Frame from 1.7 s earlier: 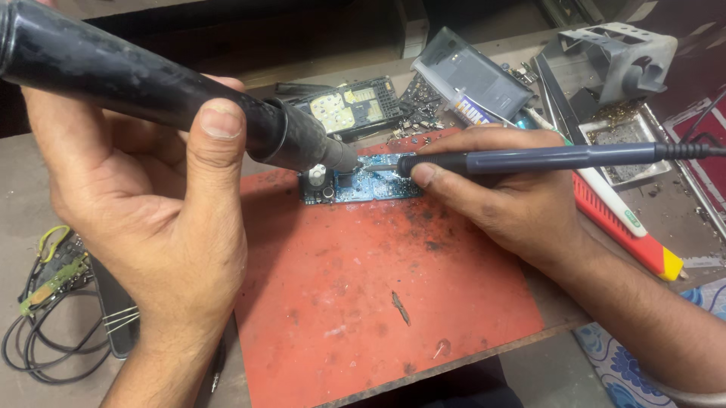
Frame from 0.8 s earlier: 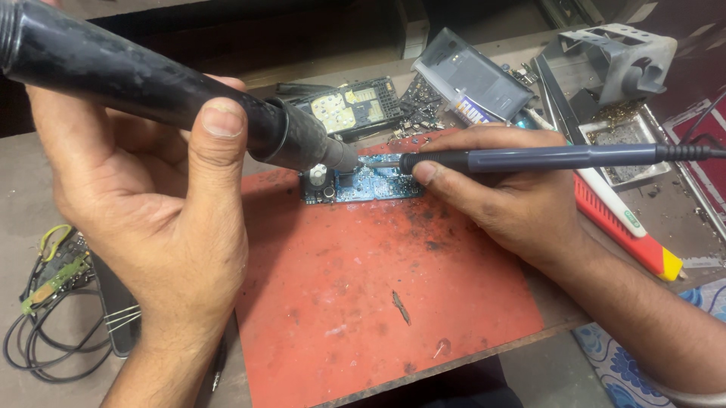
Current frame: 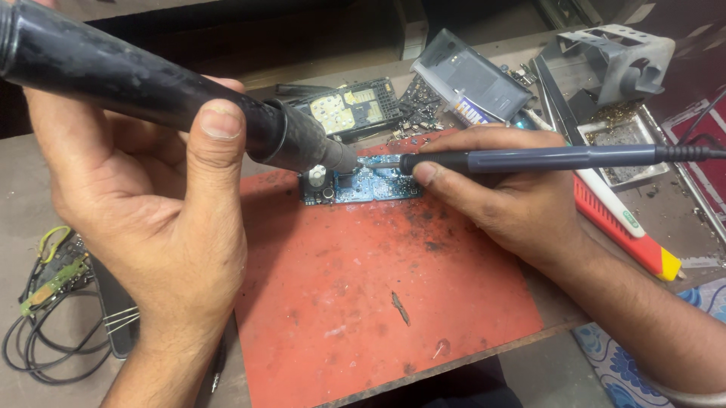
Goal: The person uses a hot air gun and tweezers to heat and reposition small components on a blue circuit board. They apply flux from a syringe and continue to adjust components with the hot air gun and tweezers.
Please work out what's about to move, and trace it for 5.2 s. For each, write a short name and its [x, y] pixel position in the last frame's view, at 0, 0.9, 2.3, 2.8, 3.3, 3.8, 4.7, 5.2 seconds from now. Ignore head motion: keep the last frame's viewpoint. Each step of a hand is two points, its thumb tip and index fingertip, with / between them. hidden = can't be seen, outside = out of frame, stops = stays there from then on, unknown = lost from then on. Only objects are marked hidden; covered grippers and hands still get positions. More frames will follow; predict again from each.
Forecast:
left hand: [223, 142]/[78, 55] [222, 140]/[83, 63] [221, 128]/[82, 60] [210, 123]/[73, 48] [214, 133]/[72, 58] stops
right hand: [424, 172]/[428, 156] [428, 172]/[430, 157] [425, 172]/[427, 159] [425, 175]/[426, 158] [425, 170]/[425, 144] [422, 172]/[420, 148] [418, 177]/[415, 149] [417, 175]/[414, 148]

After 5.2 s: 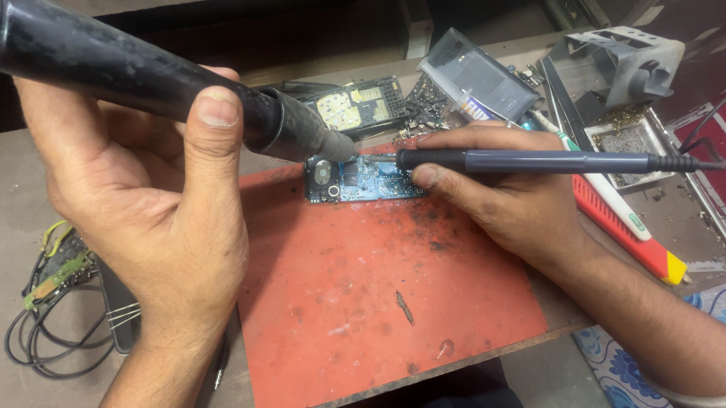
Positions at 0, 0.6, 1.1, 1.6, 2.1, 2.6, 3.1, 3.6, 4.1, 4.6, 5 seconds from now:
black hot air gun: [167, 86] [167, 86] [167, 85] [168, 87] [170, 87] [163, 87] [151, 88] [132, 92] [146, 94] stops
blue-grey soldering iron: [524, 162] [525, 162] [526, 162] [531, 159] [532, 159] [550, 158] [550, 165] [544, 161] [526, 172] [519, 180] [516, 182]
left hand: [218, 129]/[77, 46] [216, 132]/[83, 51] [218, 127]/[77, 44] [217, 133]/[85, 50] [219, 135]/[85, 54] [215, 130]/[82, 55] [207, 141]/[60, 56] [200, 140]/[47, 55] [200, 137]/[40, 51] [201, 138]/[43, 49] [201, 135]/[38, 46]
right hand: [421, 174]/[418, 146] [421, 175]/[420, 148] [423, 175]/[420, 148] [429, 170]/[431, 149] [428, 174]/[430, 153] [441, 163]/[440, 146] [443, 174]/[442, 154] [440, 177]/[439, 153] [429, 191]/[426, 166] [424, 200]/[422, 174] [423, 204]/[420, 176]

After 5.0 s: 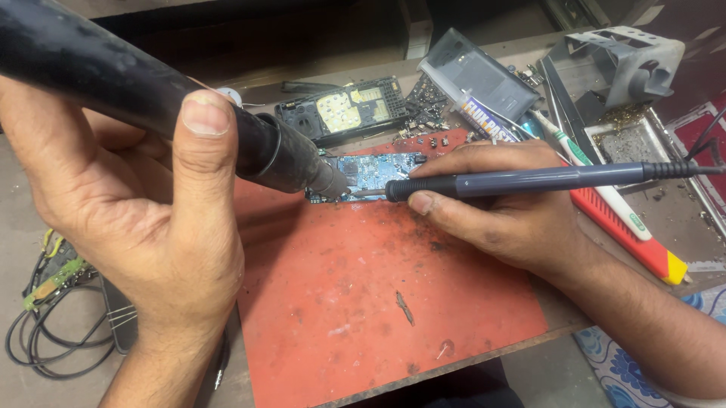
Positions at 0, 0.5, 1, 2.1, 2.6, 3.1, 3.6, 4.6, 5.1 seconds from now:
left hand: [201, 134]/[38, 44] [200, 136]/[38, 47] [197, 138]/[32, 49] [200, 140]/[42, 51] [202, 145]/[57, 65] [202, 148]/[66, 68] [193, 145]/[66, 71] [189, 142]/[86, 76] [186, 143]/[98, 84]

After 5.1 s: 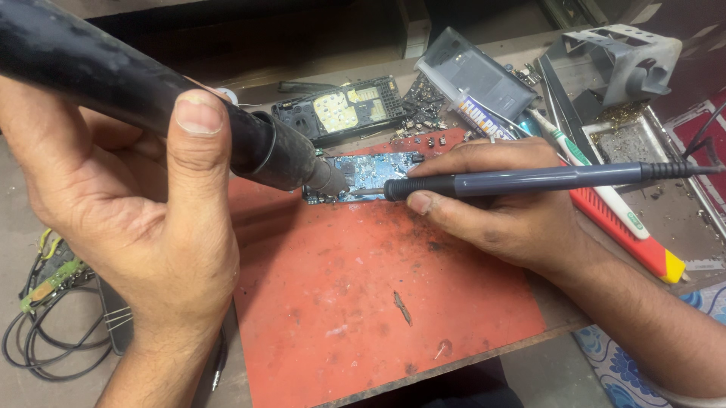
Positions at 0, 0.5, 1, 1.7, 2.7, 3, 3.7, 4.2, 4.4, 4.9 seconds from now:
black hot air gun: [144, 93] [144, 94] [144, 93] [143, 95] [142, 95] [142, 97] [135, 87] [157, 95] [193, 54] outside
blue-grey soldering iron: [514, 181] [512, 181] [511, 180] [512, 181] [512, 182] [509, 181] [572, 150] outside outside outside
left hand: [180, 145]/[90, 86] [178, 144]/[101, 87] [181, 145]/[117, 95] [173, 142]/[134, 100] [165, 145]/[153, 112] [165, 145]/[162, 118] [161, 151]/[177, 132] [166, 141]/[198, 133] [221, 88]/[222, 75] outside
right hand: [421, 205]/[417, 174] [421, 206]/[417, 177] [421, 203]/[414, 174] [419, 204]/[415, 174] [419, 206]/[414, 177] [419, 206]/[414, 177] [468, 158]/[462, 148] outside outside [646, 97]/[648, 91]

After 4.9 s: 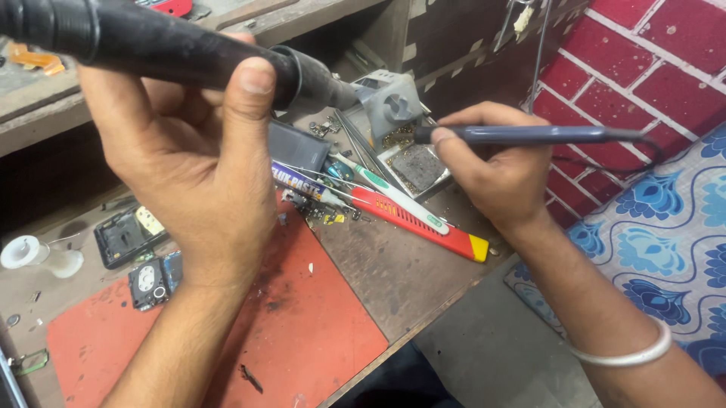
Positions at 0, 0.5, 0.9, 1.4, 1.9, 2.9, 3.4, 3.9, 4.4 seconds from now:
black hot air gun: [198, 57] [179, 76] [191, 79] [190, 83] [191, 83] [187, 81] [201, 84] [195, 83] [195, 81]
blue-grey soldering iron: [510, 135] [503, 153] [499, 155] [504, 150] [509, 144] [509, 156] [498, 154] [512, 145] [508, 149]
left hand: [255, 81]/[146, 24] [239, 111]/[109, 47] [249, 102]/[122, 40] [249, 102]/[115, 38] [250, 102]/[117, 42] [242, 99]/[108, 35] [259, 101]/[124, 44] [250, 99]/[122, 42] [249, 99]/[119, 41]

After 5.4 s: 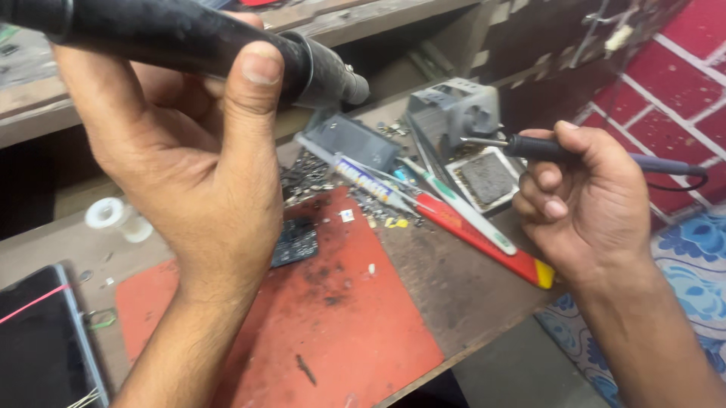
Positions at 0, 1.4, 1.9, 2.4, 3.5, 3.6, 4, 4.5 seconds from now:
black hot air gun: [198, 39] [71, 185] [83, 187] [103, 190] [100, 192] [104, 194] [118, 194] [86, 186]
blue-grey soldering iron: [590, 155] [449, 207] [430, 215] [441, 208] stops
left hand: [252, 88]/[114, 0] [139, 190]/outside [139, 198]/[1, 146] [165, 200]/[21, 153] [162, 208]/[27, 163] [161, 210]/[42, 167] [171, 208]/[81, 170] [142, 204]/[33, 164]
right hand: [572, 127]/[541, 140] [374, 212]/[367, 194] [357, 227]/[348, 208] [365, 218]/[365, 203] stops

